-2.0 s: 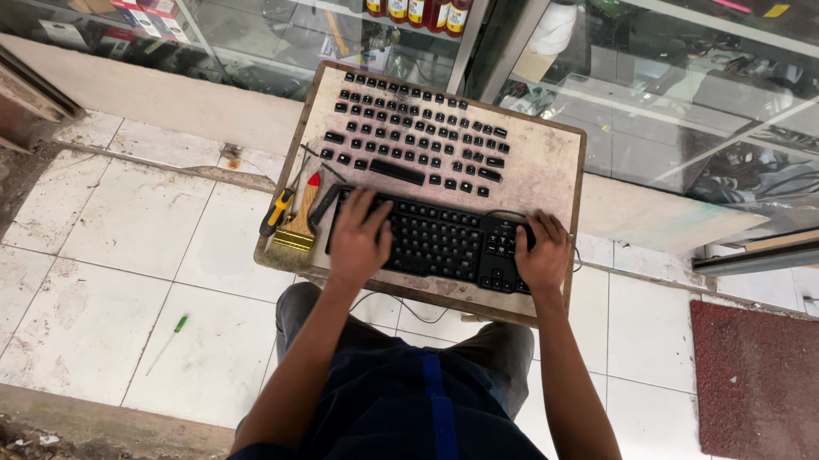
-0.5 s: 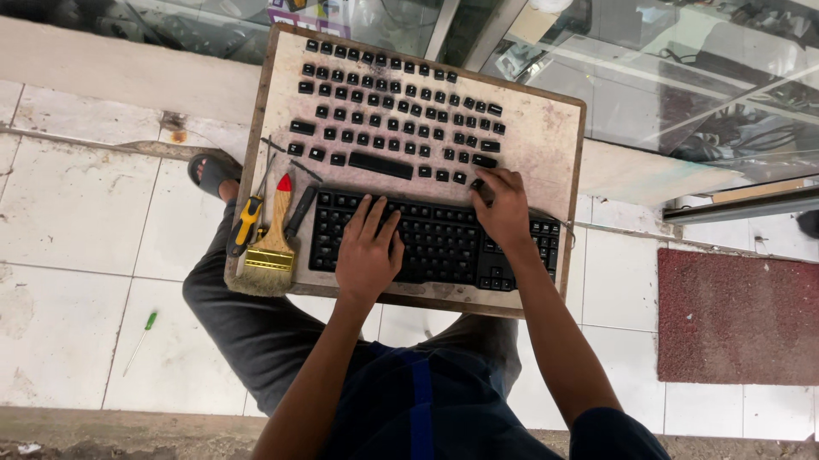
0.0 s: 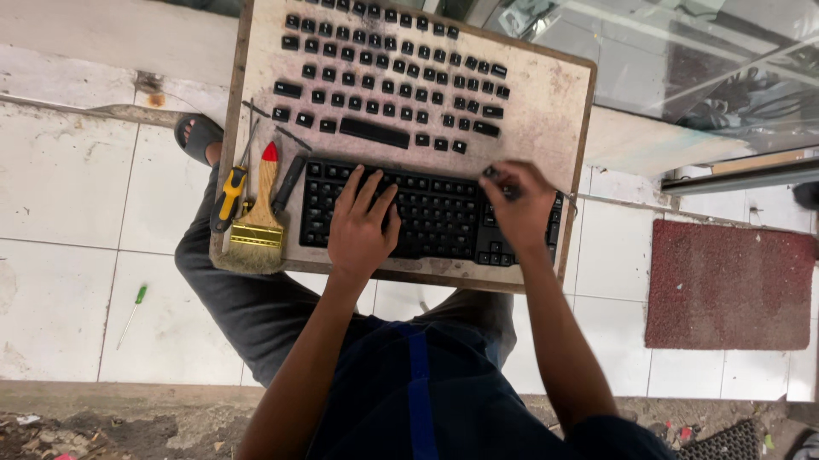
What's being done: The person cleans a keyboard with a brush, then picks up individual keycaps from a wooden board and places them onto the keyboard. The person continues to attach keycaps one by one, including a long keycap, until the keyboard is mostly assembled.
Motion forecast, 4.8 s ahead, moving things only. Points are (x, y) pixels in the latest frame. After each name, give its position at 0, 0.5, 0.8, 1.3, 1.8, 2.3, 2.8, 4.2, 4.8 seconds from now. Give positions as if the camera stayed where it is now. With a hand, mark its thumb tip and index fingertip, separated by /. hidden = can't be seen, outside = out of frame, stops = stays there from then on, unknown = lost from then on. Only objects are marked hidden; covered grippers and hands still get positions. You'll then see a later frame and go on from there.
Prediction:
black Ctrl keycap: (490, 172) (478, 230) (472, 245) (470, 253) (455, 249) (467, 253) stops
left hand: (390, 201)/(395, 185) (473, 234)/(471, 225) (474, 248)/(469, 240) (467, 258)/(474, 245) (464, 248)/(453, 251) (464, 250)/(447, 261) (464, 251)/(450, 261) (469, 252)/(456, 259) (476, 258)/(464, 257)
right hand: (481, 176)/(492, 165) (474, 232)/(485, 234) (476, 250)/(479, 232) (478, 262)/(476, 247) (498, 244)/(500, 227) (491, 243)/(494, 228) (482, 249)/(489, 239) (481, 248)/(484, 248) (482, 246)/(492, 249)

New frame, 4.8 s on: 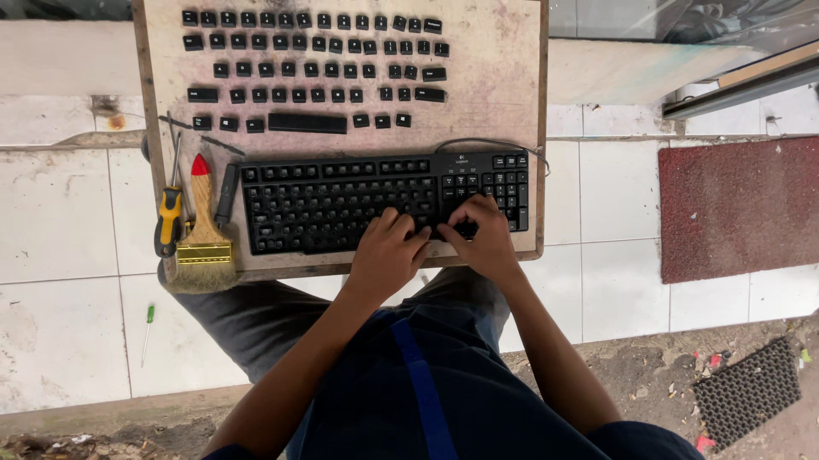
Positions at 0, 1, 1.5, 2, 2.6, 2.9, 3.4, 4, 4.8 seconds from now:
small black keycap: (403, 120) (408, 218) (410, 236) (415, 231) stops
left hand: (434, 239)/(423, 240) (421, 226)/(420, 213) (419, 238)/(422, 233) (416, 225)/(413, 225) (420, 227)/(415, 233) (416, 229)/(418, 227) (415, 229)/(413, 226) (421, 239)/(421, 233) (392, 143)/(391, 134)

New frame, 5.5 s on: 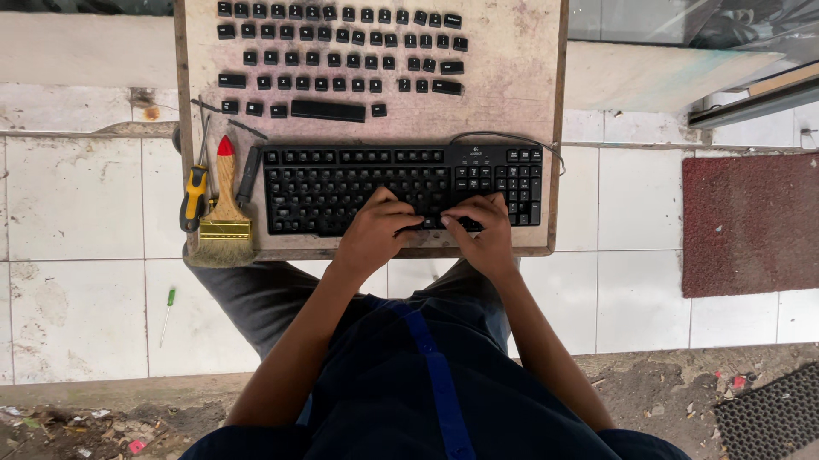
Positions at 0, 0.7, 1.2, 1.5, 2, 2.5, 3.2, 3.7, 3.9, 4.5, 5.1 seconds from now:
small black keycap: (379, 110) (379, 110) (379, 110) (379, 110) (379, 110) (379, 110) (379, 110) (379, 110) (379, 110) (378, 115) (390, 130)
left hand: (418, 227)/(419, 214) (417, 225)/(417, 216) (415, 226)/(415, 216) (416, 230)/(417, 217) (415, 226)/(414, 218) (417, 224)/(415, 217) (396, 239)/(411, 229) (395, 240)/(405, 232) (384, 196)/(385, 188) (382, 116)/(377, 104) (387, 124)/(383, 128)
right hand: (445, 214)/(442, 213) (444, 214)/(444, 216) (444, 213)/(442, 215) (444, 212)/(442, 215) (442, 211)/(442, 214) (443, 210)/(442, 212) (452, 219)/(446, 213) (428, 239)/(421, 226) (432, 236)/(427, 218) (443, 239)/(440, 222) (445, 232)/(442, 217)

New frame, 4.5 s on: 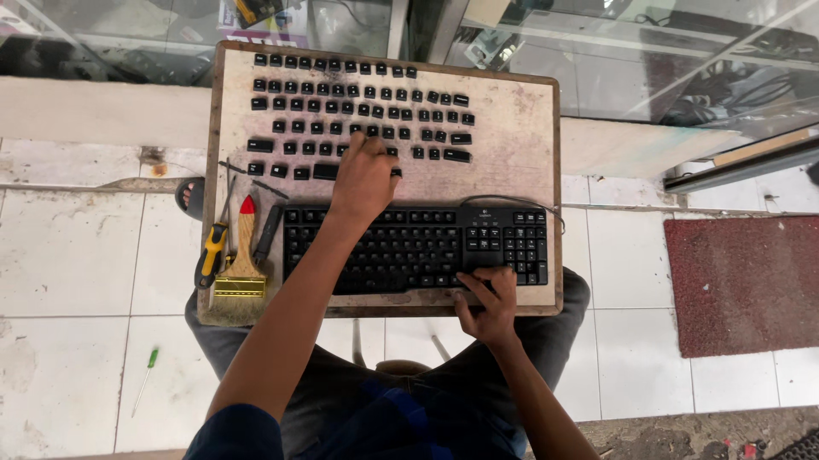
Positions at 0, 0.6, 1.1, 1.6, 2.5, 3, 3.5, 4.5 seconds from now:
small black keycap: (395, 172) (407, 186) (418, 199) (408, 279) stops
left hand: (398, 174)/(394, 163) (402, 181)/(398, 185) (425, 201)/(427, 200) (415, 274)/(420, 265) (404, 278)/(414, 271) (405, 279)/(412, 269) (413, 281)/(409, 273) (412, 270)/(415, 270)

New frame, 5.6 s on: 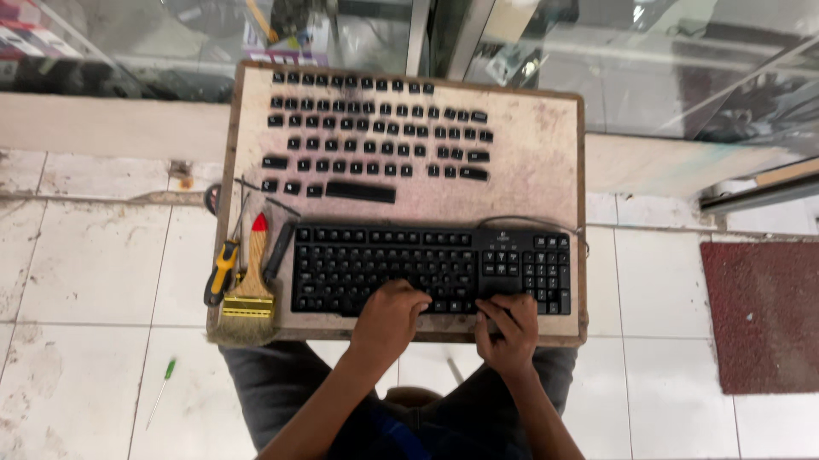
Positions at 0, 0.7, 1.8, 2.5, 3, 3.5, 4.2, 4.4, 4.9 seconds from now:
right hand: (481, 312)/(476, 303) (481, 310)/(477, 305) (481, 309)/(478, 301) (484, 298)/(476, 294) (481, 301)/(473, 295) (481, 298)/(473, 293) (479, 303)/(472, 299) (476, 308)/(474, 301) (479, 264)/(480, 263)

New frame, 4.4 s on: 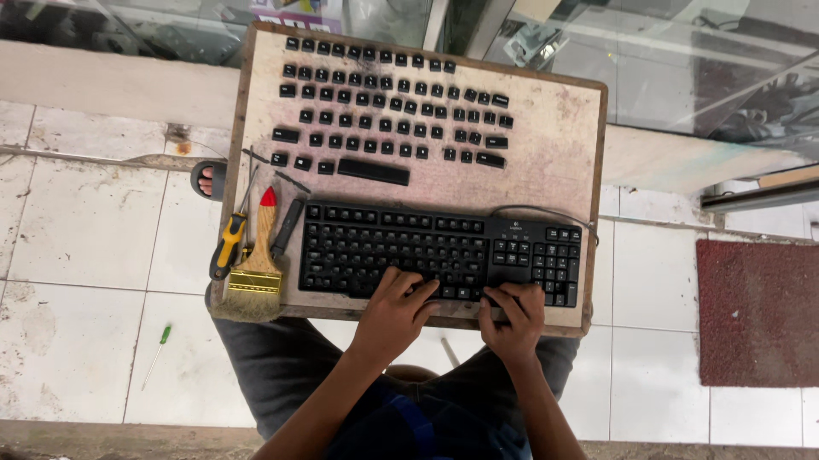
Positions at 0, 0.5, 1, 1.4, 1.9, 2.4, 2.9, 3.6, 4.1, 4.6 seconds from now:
long black spacebar keycap: (374, 171) (374, 171) (374, 171) (374, 171) (376, 167) (406, 190) (406, 246) (422, 277) (405, 278) (383, 284)
left hand: (438, 297)/(438, 285) (439, 302)/(436, 282) (442, 297)/(441, 288) (394, 221)/(402, 209) (371, 172)/(376, 168) (411, 201)/(413, 207) (402, 251)/(424, 261) (416, 281)/(426, 294) (410, 283)/(408, 277) (395, 290)/(396, 277)
right hand: (485, 296)/(483, 290) (492, 254)/(492, 253) (494, 227)/(495, 225) (498, 224)/(495, 224) (499, 221)/(497, 223) (499, 222)/(497, 225) (491, 236)/(492, 228) (450, 288)/(453, 288) (435, 280)/(437, 275) (495, 245)/(492, 246)

